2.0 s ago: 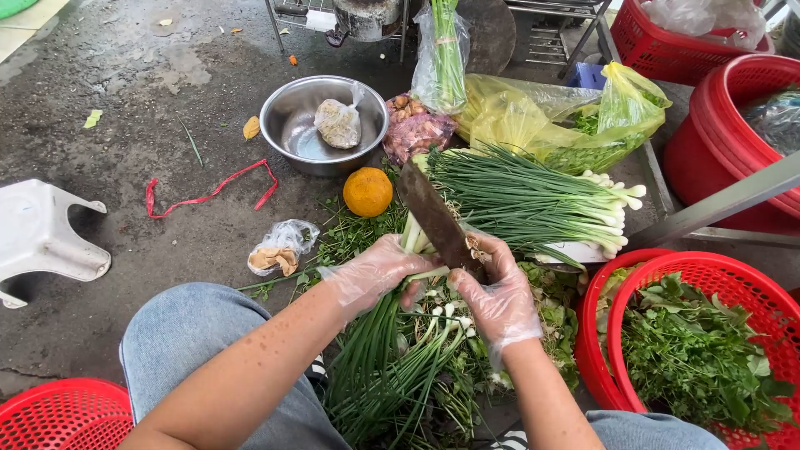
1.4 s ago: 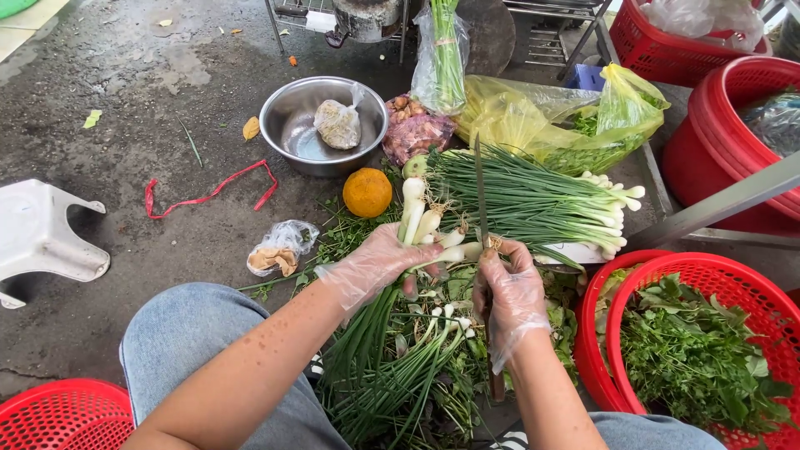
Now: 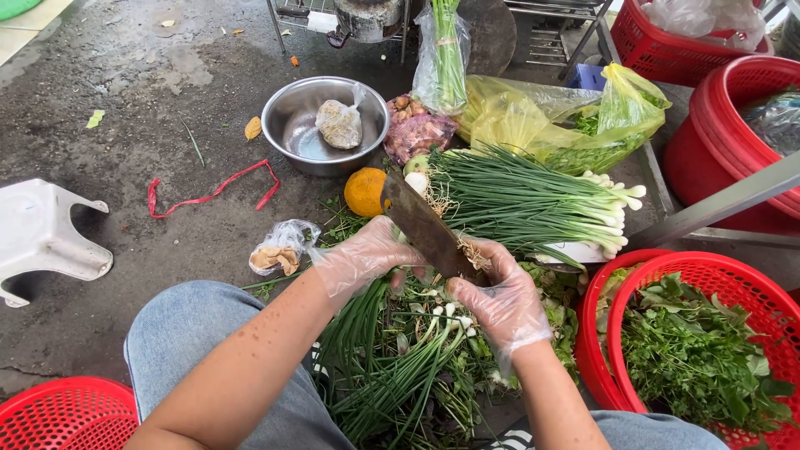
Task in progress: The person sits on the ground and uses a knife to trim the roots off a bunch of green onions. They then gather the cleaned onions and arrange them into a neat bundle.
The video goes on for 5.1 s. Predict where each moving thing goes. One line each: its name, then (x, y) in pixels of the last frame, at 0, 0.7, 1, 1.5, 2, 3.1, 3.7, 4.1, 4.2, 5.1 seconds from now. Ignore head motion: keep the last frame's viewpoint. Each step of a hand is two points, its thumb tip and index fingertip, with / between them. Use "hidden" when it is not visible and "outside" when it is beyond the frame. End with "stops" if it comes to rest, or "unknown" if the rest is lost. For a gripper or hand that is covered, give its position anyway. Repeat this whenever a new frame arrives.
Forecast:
large kitchen knife: (436, 243) (480, 230) (469, 230) (527, 239) (485, 248) (523, 303) (450, 280) (446, 284) (442, 281) (440, 251)
bunch of large-bulbed green onions: (379, 278) (404, 284) (403, 286) (397, 281) (397, 278) (387, 291) (388, 309) (390, 317) (390, 316) (391, 303)
left hand: (436, 260)/(436, 247) (451, 287)/(449, 271) (447, 291)/(450, 277) (454, 251)/(451, 247) (451, 256)/(449, 250) (445, 279)/(445, 287) (448, 276)/(424, 319) (448, 283)/(444, 329) (457, 279)/(441, 326) (444, 275)/(444, 290)
right hand: (436, 286)/(457, 245) (469, 281)/(498, 206) (463, 279)/(483, 212) (547, 236)/(507, 214) (496, 252)/(458, 258) (514, 260)/(503, 237) (482, 321)/(457, 248) (479, 329)/(453, 252) (475, 325)/(455, 257) (443, 302)/(467, 261)

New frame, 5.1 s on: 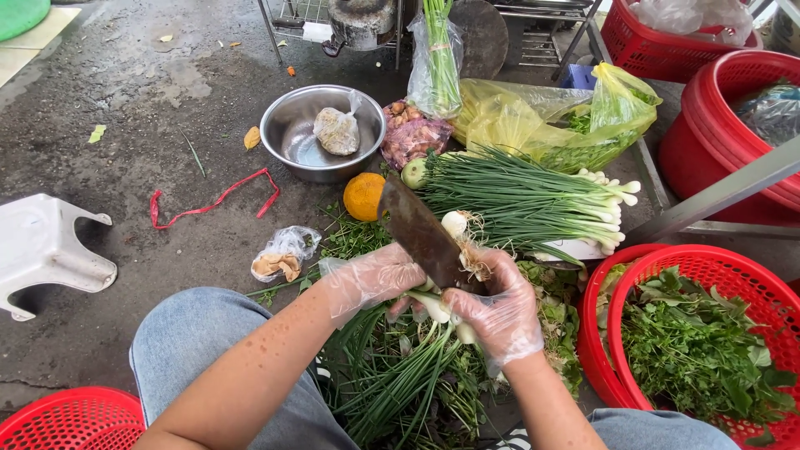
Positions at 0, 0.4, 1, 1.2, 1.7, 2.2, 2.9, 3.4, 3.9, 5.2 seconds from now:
large kitchen knife: (434, 250) (486, 256) (458, 265) (456, 259) (474, 259) (454, 268) (424, 290) (426, 276) (510, 231) (513, 318)
bunch of large-bulbed green onions: (388, 302) (381, 284) (376, 287) (374, 289) (375, 290) (376, 292) (378, 293) (383, 294) (373, 256) (201, 182)
left hand: (439, 274)/(440, 288) (438, 305)/(421, 306) (431, 308)/(415, 305) (426, 313)/(416, 308) (427, 311)/(415, 308) (428, 319)/(413, 312) (437, 313)/(412, 317) (438, 309)/(437, 304) (417, 251)/(404, 258) (241, 163)/(220, 152)
right hand: (438, 299)/(461, 259) (507, 281)/(469, 248) (484, 291)/(448, 258) (481, 290)/(448, 268) (489, 286)/(450, 252) (460, 299)/(442, 278) (441, 340)/(435, 253) (438, 334)/(433, 273) (493, 263)/(540, 212) (493, 324)/(526, 309)

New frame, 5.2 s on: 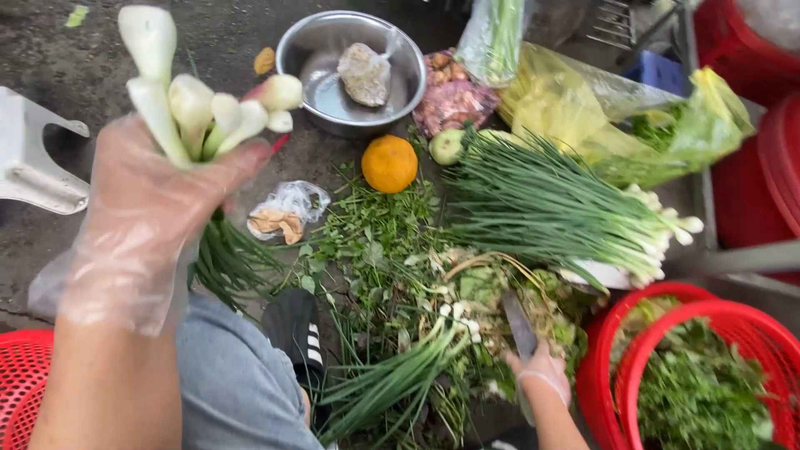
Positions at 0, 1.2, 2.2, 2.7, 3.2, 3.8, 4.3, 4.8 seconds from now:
bunch of large-bulbed green onions: (204, 169) (212, 175) (284, 190) (247, 193) (295, 303) (435, 334) (389, 276) (406, 305)
round orange fruit: (389, 164) (399, 172) (525, 394) hidden hidden hidden hidden hidden
left hand: (265, 151)/(235, 124) (266, 199)/(251, 155) (345, 154)/(303, 149) (310, 125)/(284, 128) (361, 217)/(353, 226) (503, 290)/(484, 272) (415, 211)/(405, 216) (446, 256)/(444, 250)
right hand: (507, 350)/(544, 338) (394, 190)/(406, 147) (514, 409)/(520, 365) (633, 401)/(644, 363) (696, 365)/(705, 341) (437, 312)/(444, 302) (468, 290)/(465, 281) (439, 313)/(426, 305)

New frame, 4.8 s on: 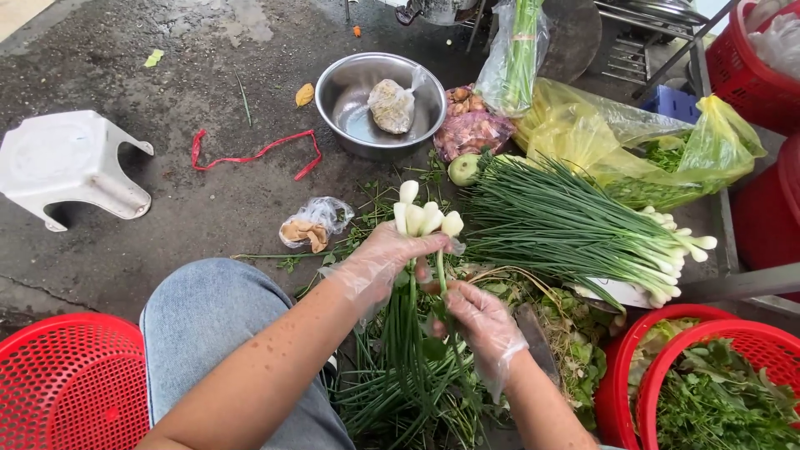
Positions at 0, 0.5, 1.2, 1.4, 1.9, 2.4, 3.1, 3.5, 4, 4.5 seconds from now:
bunch of large-bulbed green onions: (415, 288) (427, 287) (431, 301) (431, 302) (443, 305) (449, 303) (457, 301) (457, 299) (452, 296) (450, 297)
left hand: (451, 243)/(451, 241) (455, 233)/(457, 238) (466, 254)/(455, 248) (471, 259)/(464, 252) (490, 270)/(477, 250) (482, 274)/(482, 245) (485, 268)/(481, 246) (474, 258)/(468, 245) (468, 253)/(464, 239) (458, 242)/(455, 237)
right hand: (444, 296)/(433, 291) (454, 272)/(461, 273) (435, 287)/(444, 279) (449, 271)/(458, 277) (442, 278)/(450, 288) (450, 269)/(460, 274) (464, 264)/(473, 266) (469, 270)/(475, 265) (468, 262)/(475, 266) (472, 265)/(480, 270)

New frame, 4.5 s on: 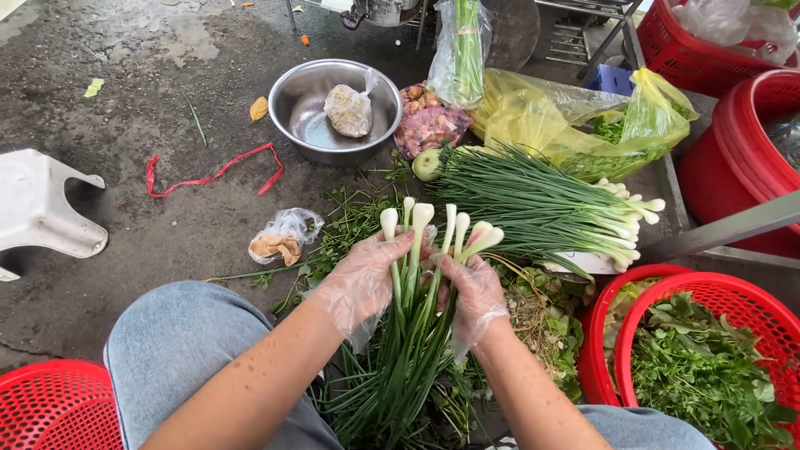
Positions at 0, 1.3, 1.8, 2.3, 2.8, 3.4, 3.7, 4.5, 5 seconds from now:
bunch of large-bulbed green onions: (419, 290) (409, 304) (395, 285) (399, 290) (401, 300) (407, 299) (382, 292) (377, 308) (384, 310)
left hand: (419, 236)/(416, 231) (444, 260)/(428, 250) (431, 238)/(416, 227) (437, 248)/(423, 236) (434, 281)/(431, 263) (446, 292)/(434, 262) (420, 273)/(400, 254) (414, 283)/(416, 265) (424, 290)/(421, 274)
right hand: (435, 256)/(443, 260) (407, 290)/(411, 250) (439, 262)/(435, 262) (430, 273)/(428, 266) (417, 276)/(429, 269) (432, 272)/(446, 253) (483, 248)/(491, 230) (457, 266)/(454, 260) (456, 257)/(457, 269)

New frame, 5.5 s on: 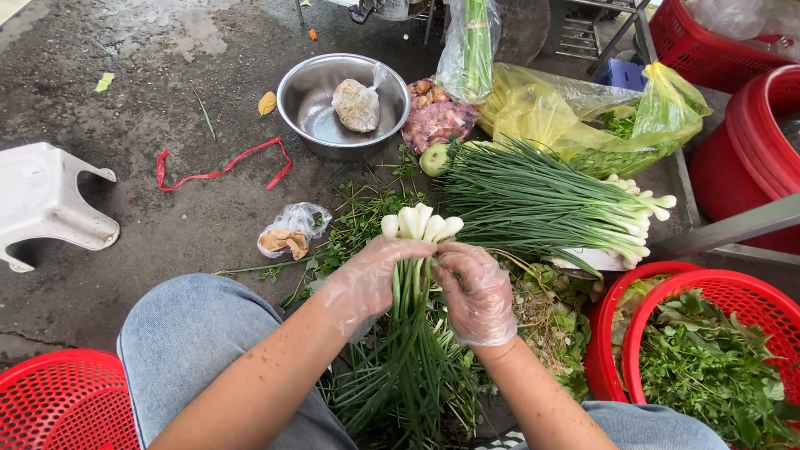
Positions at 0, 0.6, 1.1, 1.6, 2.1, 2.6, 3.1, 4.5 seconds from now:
bunch of large-bulbed green onions: (412, 290) (383, 267) (291, 200) (291, 208) (251, 232) (265, 267) (350, 284) (351, 271)
bunch of small-bulbed green onions: (421, 355) (421, 355) (421, 355) (408, 365) (404, 396) (285, 369) (336, 291) (347, 240)
left hand: (452, 253)/(440, 235) (414, 223)/(403, 209) (308, 161)/(299, 157) (312, 167)/(299, 158) (271, 178)/(257, 163) (264, 193)/(263, 195) (369, 224)/(358, 226) (389, 220)/(363, 203)
right hand: (439, 262)/(437, 269) (514, 247)/(511, 220) (460, 331)/(462, 347) (423, 356)/(444, 361) (434, 337)/(473, 317) (410, 257)/(437, 241) (381, 225)/(388, 212) (393, 209)/(388, 208)

